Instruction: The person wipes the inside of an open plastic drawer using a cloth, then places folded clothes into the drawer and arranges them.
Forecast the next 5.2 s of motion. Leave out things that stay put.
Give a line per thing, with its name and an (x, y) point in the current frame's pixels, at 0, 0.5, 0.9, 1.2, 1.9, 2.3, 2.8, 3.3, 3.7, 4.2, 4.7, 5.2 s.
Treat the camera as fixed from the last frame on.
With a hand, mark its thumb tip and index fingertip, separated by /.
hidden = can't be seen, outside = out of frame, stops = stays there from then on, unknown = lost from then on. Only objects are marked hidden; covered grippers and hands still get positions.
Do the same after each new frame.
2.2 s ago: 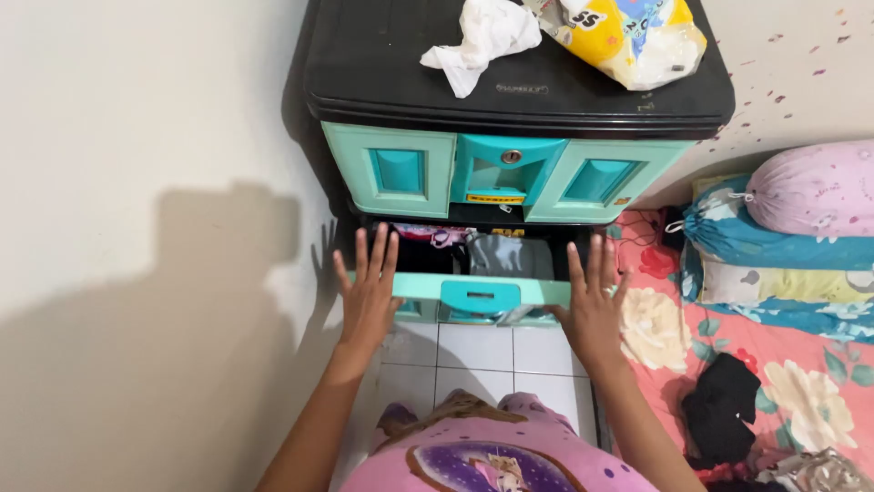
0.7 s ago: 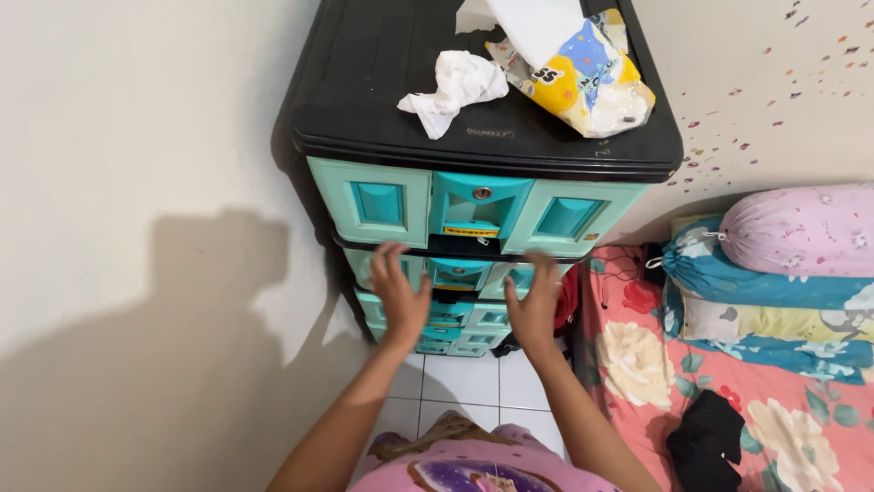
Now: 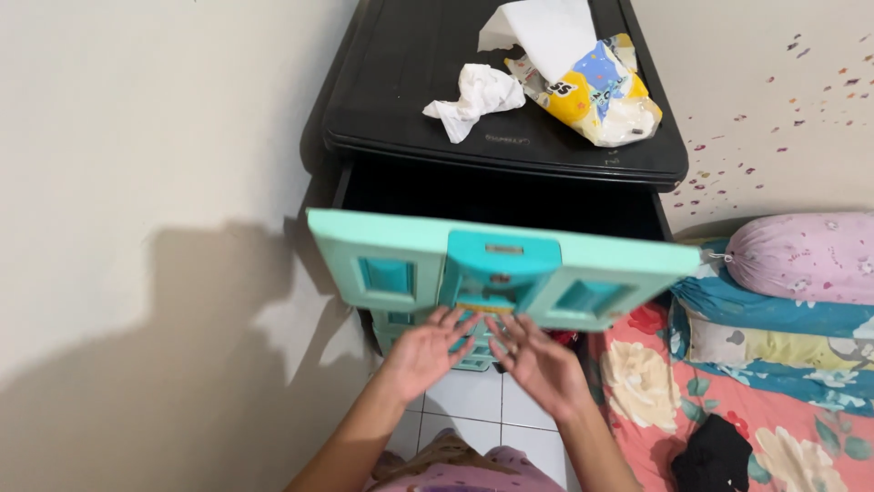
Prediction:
mint-fronted black plastic drawer with lock: (498, 246) (480, 335) stops
crumpled white wiping cloth: (475, 98) (475, 98) (475, 98) (475, 98) (469, 118) (528, 146) (481, 215) (463, 270) (432, 284) (394, 350) (420, 222) (376, 318)
left hand: (444, 325)/(456, 301) (421, 475)/(439, 430) (435, 485)/(452, 457) outside/(427, 474) (373, 395)/(367, 358) (367, 396)/(364, 360) (362, 399)/(356, 357) (361, 376)/(349, 318) (341, 326)/(335, 267) (378, 218)/(385, 213) (381, 218)/(389, 213) (374, 215)/(380, 209)
right hand: (533, 337)/(514, 316) (541, 485)/(501, 444) outside/(485, 490) (624, 422)/(561, 377) (467, 123)/(464, 89) (535, 160)/(513, 142) (501, 226)/(493, 212) (477, 274)/(462, 253) (439, 277)/(426, 262) (410, 344)/(386, 344) (422, 214)/(418, 202) (405, 319)/(377, 308)

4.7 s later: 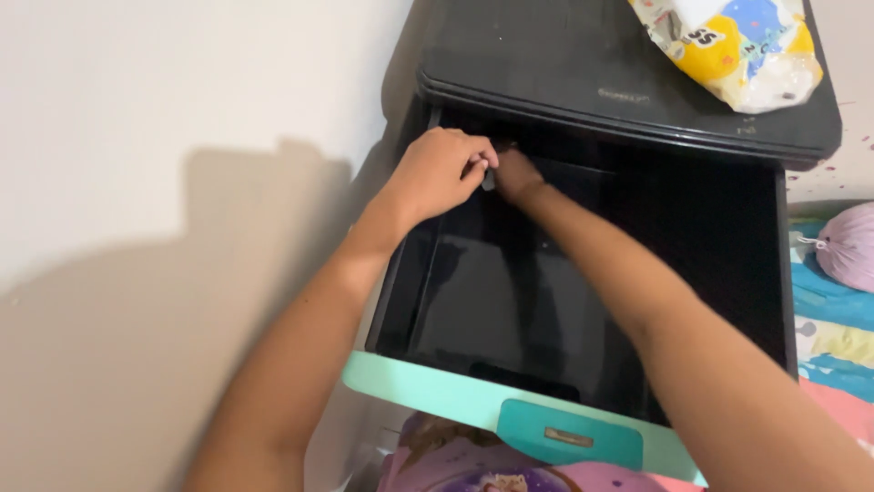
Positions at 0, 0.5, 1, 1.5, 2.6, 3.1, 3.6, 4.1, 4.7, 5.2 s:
crumpled white wiping cloth: (489, 175) (441, 271) (466, 352) (598, 369) (649, 270) (497, 171) (561, 222) (593, 182) (606, 384) (640, 191)
left hand: (482, 164)/(491, 159) (476, 160)/(482, 154) (473, 163)/(479, 161) (470, 165)/(476, 163) (655, 237)/(669, 241) (489, 175)/(497, 156) (546, 228)/(569, 220) (588, 182)/(597, 178) (600, 363)/(622, 368) (631, 184)/(643, 179)
right hand: (492, 167)/(488, 153) (469, 276)/(440, 261) (476, 356)/(459, 358) (581, 362)/(570, 351) (667, 289)/(654, 262) (744, 407)/(755, 351) (702, 410)/(699, 369) (771, 260)/(754, 245) (761, 204)/(742, 205) (755, 209)/(737, 207)

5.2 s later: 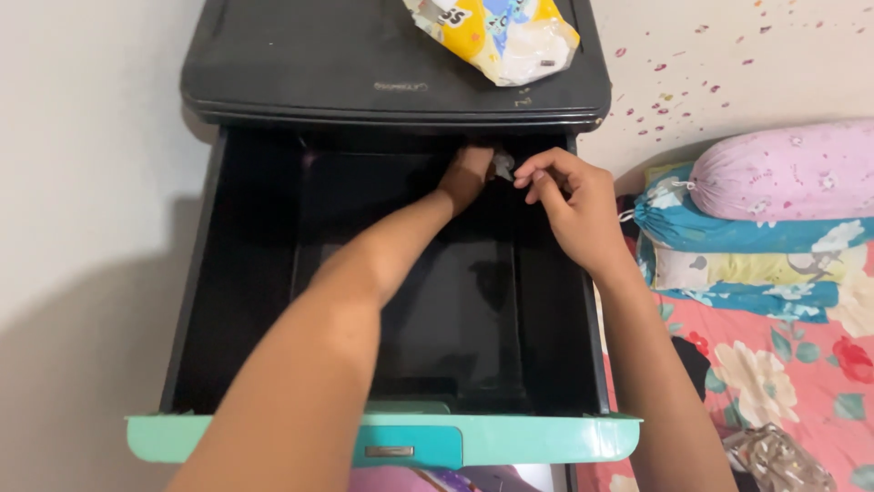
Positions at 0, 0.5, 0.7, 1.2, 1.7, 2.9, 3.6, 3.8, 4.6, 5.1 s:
crumpled white wiping cloth: (503, 167) (501, 300) (501, 368) (383, 191) (470, 370) (347, 226) (462, 305) (332, 321) (445, 366) (491, 385)
left hand: (492, 162)/(502, 155) (493, 291)/(510, 291) (496, 351)/(514, 352) (383, 186)/(393, 182) (457, 351)/(472, 348) (340, 228)/(342, 219) (446, 306)/(451, 300) (322, 316)/(326, 297) (434, 369)/(449, 365) (473, 382)/(494, 382)
right hand: (538, 171)/(523, 173) (535, 174)/(521, 174) (530, 176)/(517, 177) (529, 180)/(515, 181) (526, 178)/(514, 179) (539, 172)/(527, 174) (529, 174)/(518, 174) (522, 180)/(513, 178) (515, 186)/(511, 184) (514, 189)/(511, 187)

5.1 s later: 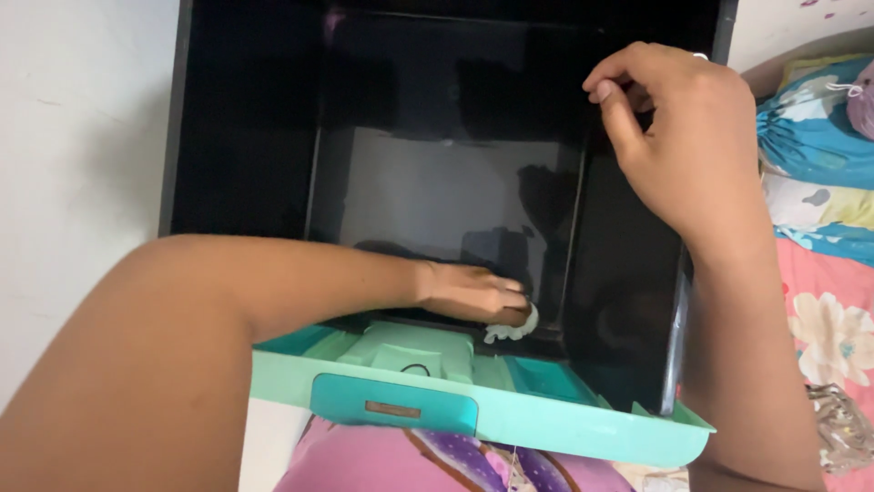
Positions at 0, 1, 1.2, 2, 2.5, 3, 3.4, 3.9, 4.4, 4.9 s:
crumpled white wiping cloth: (515, 325) (548, 322) (549, 333) (524, 260) (708, 225) (777, 268) (843, 214) (549, 198) (534, 343) (514, 321)
left hand: (495, 318)/(519, 322) (538, 313)/(532, 309) (535, 321)/(538, 315) (515, 255)/(543, 247) (707, 209)/(721, 204) (769, 249)/(778, 236) (800, 199)/(867, 166) (542, 195)/(560, 183) (529, 334)/(544, 331) (483, 329)/(492, 325)
right hand: (601, 85)/(597, 80) (597, 84)/(594, 79) (601, 80)/(597, 77) (604, 86)/(598, 82) (759, 263)/(765, 214) (756, 331)/outside (776, 298)/outside (597, 154)/(602, 113) (599, 150)/(607, 119) (598, 157)/(603, 124)

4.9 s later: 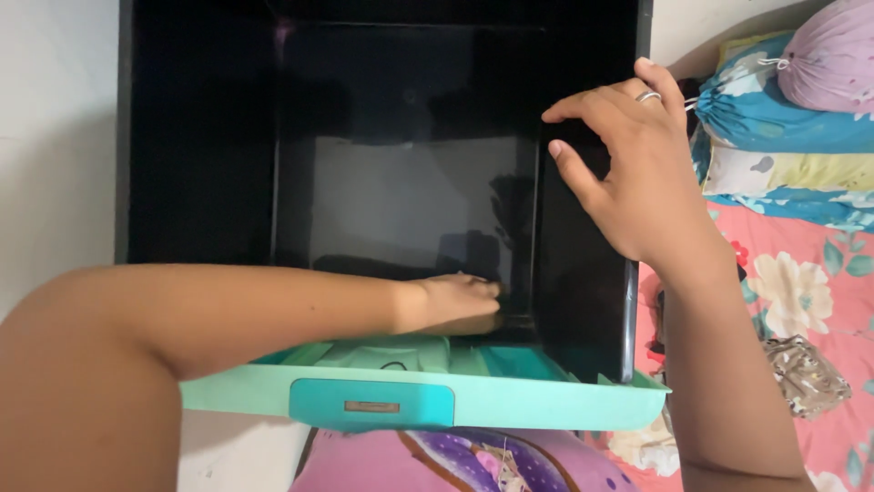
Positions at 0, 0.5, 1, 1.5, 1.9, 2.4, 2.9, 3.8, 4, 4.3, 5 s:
crumpled white wiping cloth: (501, 312) (481, 295) (655, 187) (642, 111) (473, 232) (498, 316) (456, 296) (365, 54) (317, 57) (322, 46) (364, 101)
left hand: (473, 322)/(481, 318) (482, 293)/(492, 298) (649, 179)/(685, 168) (611, 111)/(627, 89) (463, 241)/(465, 228) (498, 308)/(507, 304) (441, 282)/(456, 271) (400, 77)/(395, 67) (350, 66)/(343, 50) (355, 57)/(356, 52) (338, 210)/(340, 206)
right hand: (554, 149)/(555, 119) (560, 143)/(560, 112) (779, 234)/outside (796, 287)/outside (584, 221)/(596, 153) (557, 176)/(570, 128) (560, 166)/(573, 123) (566, 171)/(574, 138) (570, 171)/(577, 137) (575, 167)/(581, 136) (578, 178)/(582, 149)

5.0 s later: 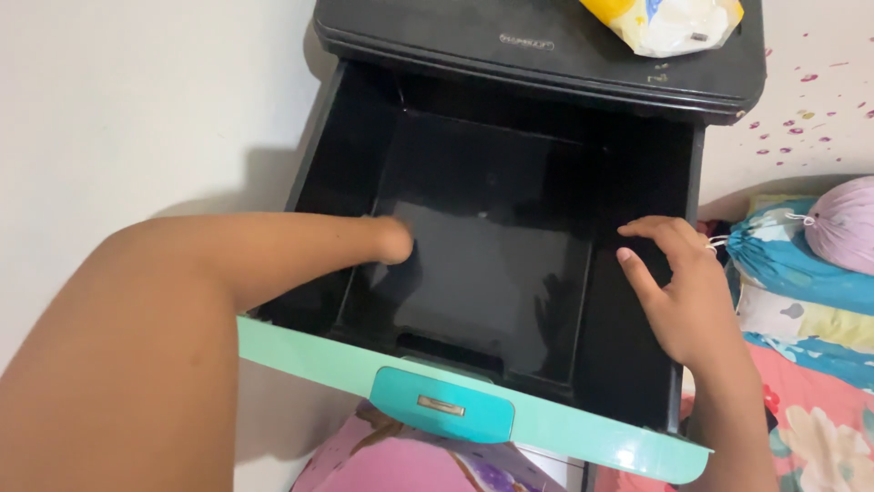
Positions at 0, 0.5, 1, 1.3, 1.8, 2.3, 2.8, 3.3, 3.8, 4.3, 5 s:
crumpled white wiping cloth: (440, 167) (511, 254) (546, 220) (513, 168) (446, 154) (392, 205) (384, 247) (375, 295) (423, 286) (470, 327) (422, 110)
left hand: (386, 253)/(387, 250) (493, 259)/(519, 246) (527, 232)/(512, 212) (496, 173)/(474, 170) (346, 253)/(346, 236) (264, 301)/(270, 278) (285, 307)/(297, 296) (282, 309)/(300, 298) (286, 303)/(305, 293) (286, 297)/(303, 290) (314, 304)/(326, 293)
right hand: (623, 253)/(628, 232) (595, 236)/(568, 224) (558, 219)/(566, 213) (515, 188)/(516, 172) (449, 140)/(448, 127) (401, 207)/(392, 200) (373, 315)/(364, 311) (392, 297)/(372, 295) (426, 331)/(425, 324) (456, 322)/(466, 326) (409, 145)/(404, 133)

